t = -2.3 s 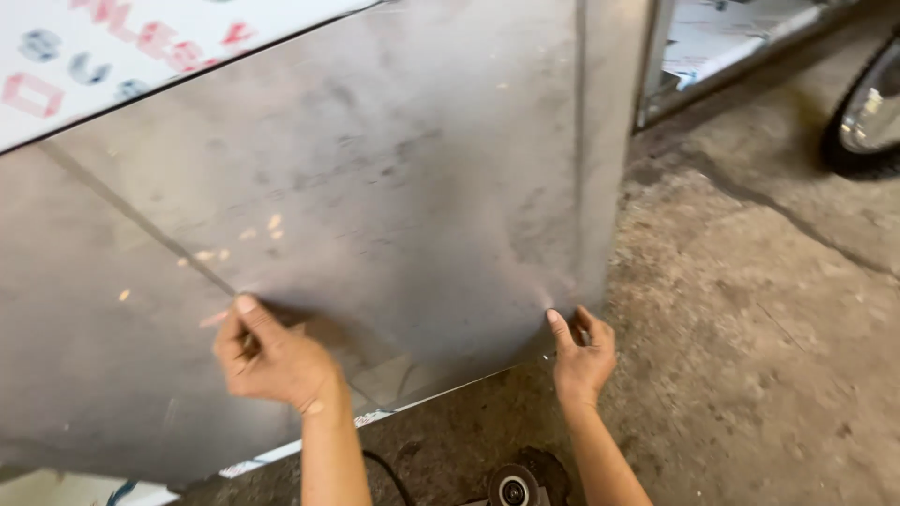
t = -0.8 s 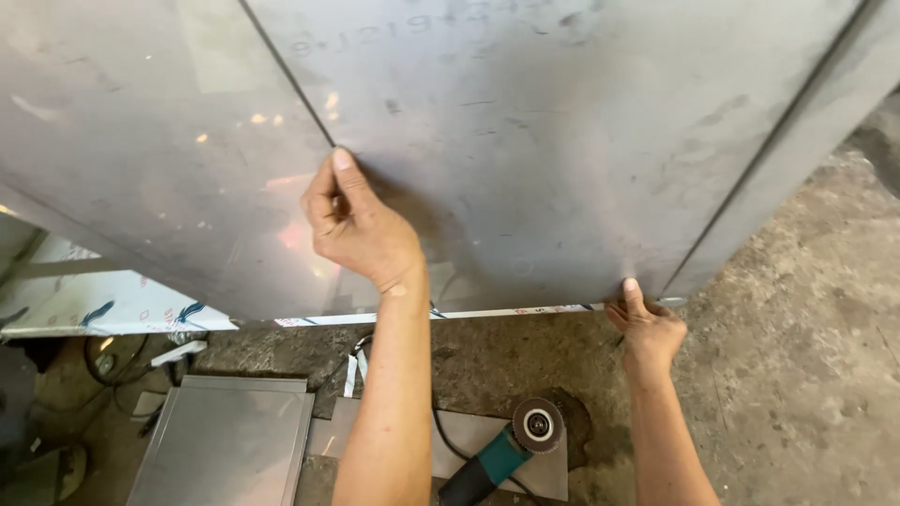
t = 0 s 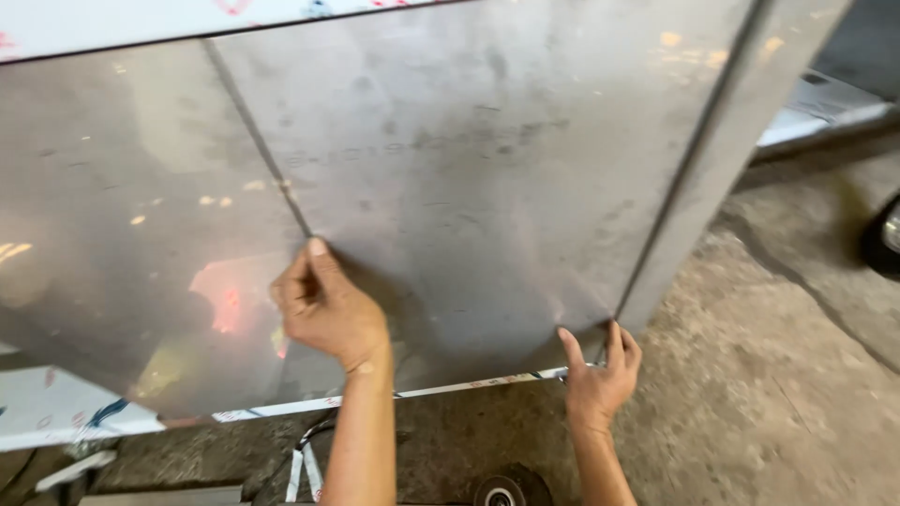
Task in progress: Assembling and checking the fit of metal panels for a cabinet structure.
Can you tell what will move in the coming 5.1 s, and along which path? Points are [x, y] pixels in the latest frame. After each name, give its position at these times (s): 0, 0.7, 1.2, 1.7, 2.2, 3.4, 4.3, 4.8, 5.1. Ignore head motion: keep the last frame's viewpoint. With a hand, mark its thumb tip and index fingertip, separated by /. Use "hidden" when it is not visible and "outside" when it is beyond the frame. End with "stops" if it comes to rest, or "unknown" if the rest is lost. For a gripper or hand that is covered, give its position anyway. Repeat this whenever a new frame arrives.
steel door panel with folded edges: [471, 190] [452, 197] [448, 196] [488, 218] [500, 211] [495, 216] [516, 219] [502, 217] [444, 239]
steel door panel with folded edges: [134, 232] [134, 232] [134, 232] [134, 232] [134, 232] [134, 232] [134, 232] [134, 284] [141, 279]
left hand: [320, 245]/[321, 248] [316, 245]/[316, 251] [318, 240]/[318, 248] [316, 240]/[313, 239] [323, 237]/[321, 235] [323, 248]/[325, 251] [327, 243]/[330, 243] [350, 238]/[352, 236] [355, 235]/[357, 234]
right hand: [566, 333]/[615, 323] [551, 350]/[612, 345] [569, 362]/[593, 363] [554, 355]/[584, 358] [576, 348]/[575, 358] [642, 263]/[681, 248] [723, 47]/[770, 4] unknown

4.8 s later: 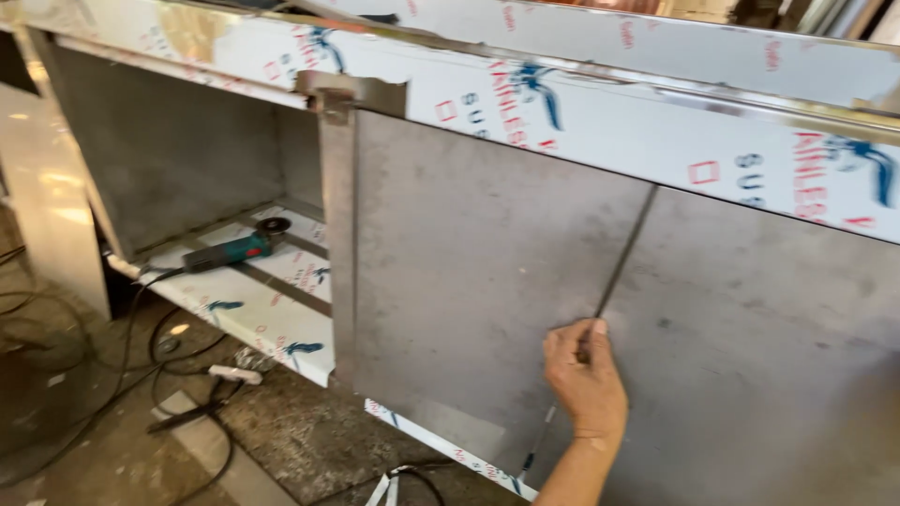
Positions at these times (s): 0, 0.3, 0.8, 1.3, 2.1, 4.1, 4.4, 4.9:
steel door panel with folded edges: [752, 379] [686, 369] [666, 434] [683, 416] [648, 454] [716, 383] [752, 397] [715, 375]
steel door panel with folded edges: [471, 281] [472, 280] [466, 280] [484, 278] [501, 297] [484, 273] [477, 283] [467, 261]
left hand: [598, 326]/[595, 325] [602, 326]/[601, 326] [598, 340]/[595, 336] [577, 342]/[567, 332] [408, 392]/[395, 410] [598, 381]/[536, 329] [579, 369]/[530, 321] [566, 350]/[567, 320]

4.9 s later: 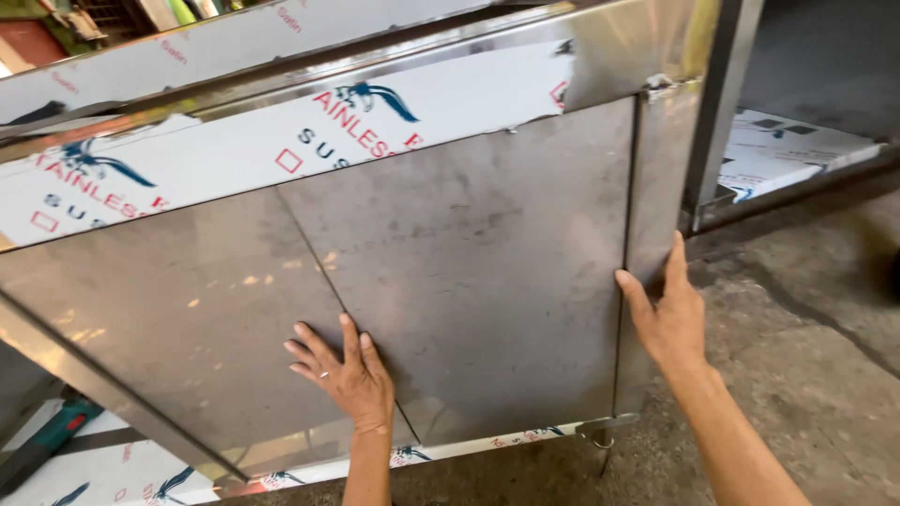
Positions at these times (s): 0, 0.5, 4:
steel door panel with folded edges: [204, 330] [207, 321] [166, 344]
left hand: [367, 335]/[347, 313] [368, 338]/[350, 313] [288, 241]/[182, 202]
right hand: [620, 276]/[681, 230] [624, 278]/[684, 232] [505, 208]/[498, 224]

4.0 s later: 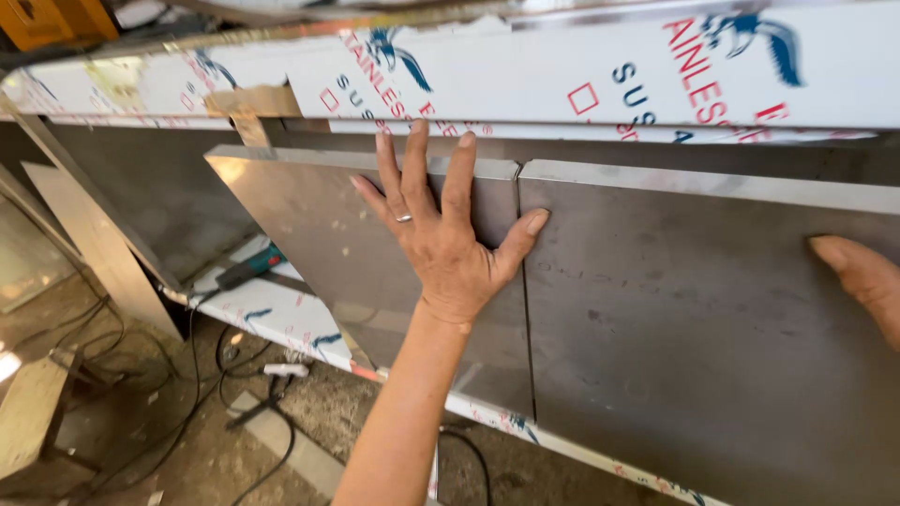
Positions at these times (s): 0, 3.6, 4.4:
steel door panel with folded edges: [710, 337] outside outside
steel door panel with folded edges: [401, 274] outside outside
left hand: [542, 209]/[463, 136] outside outside
right hand: [811, 252]/[775, 265] outside outside

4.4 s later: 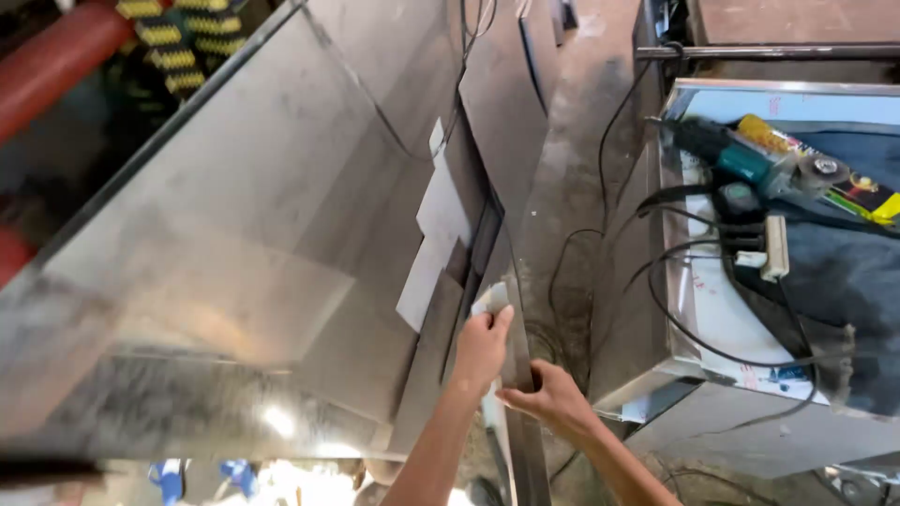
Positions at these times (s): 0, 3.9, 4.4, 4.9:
steel door panel with folded edges: [526, 422] outside outside outside
steel door panel with folded edges: [495, 379] hidden hidden outside
right hand: [501, 381]/[518, 376] outside outside [796, 0]/[789, 9]

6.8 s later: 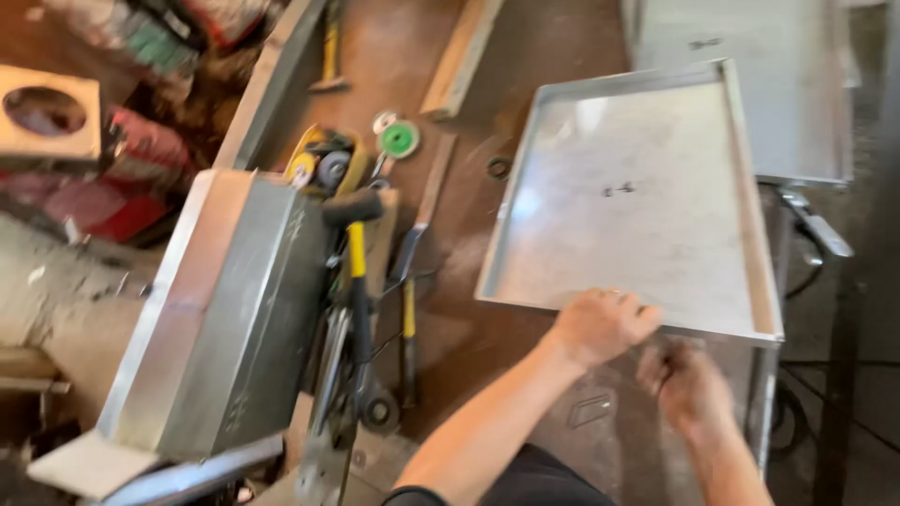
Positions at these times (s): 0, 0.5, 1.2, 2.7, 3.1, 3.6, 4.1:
steel door panel with folded edges: [630, 200] [584, 218] [584, 218] [615, 203] [611, 204] [616, 200] [603, 186]
chipping hammer with yellow and black handle: [409, 335] [409, 335] [551, 361] [816, 403] [774, 396] [754, 391] [744, 388]
left hand: [636, 317]/[635, 318] [522, 334]/[522, 336] [559, 427]/[543, 393] [706, 311]/[701, 298] [701, 306]/[694, 295] [697, 310]/[690, 299] [707, 281]/[689, 263]
right hand: [681, 346]/[661, 341] [625, 417]/[614, 416] [538, 387]/[534, 391] [824, 405]/[815, 430] [784, 397]/[777, 421] [770, 396]/[764, 421] [758, 386]/[771, 387]

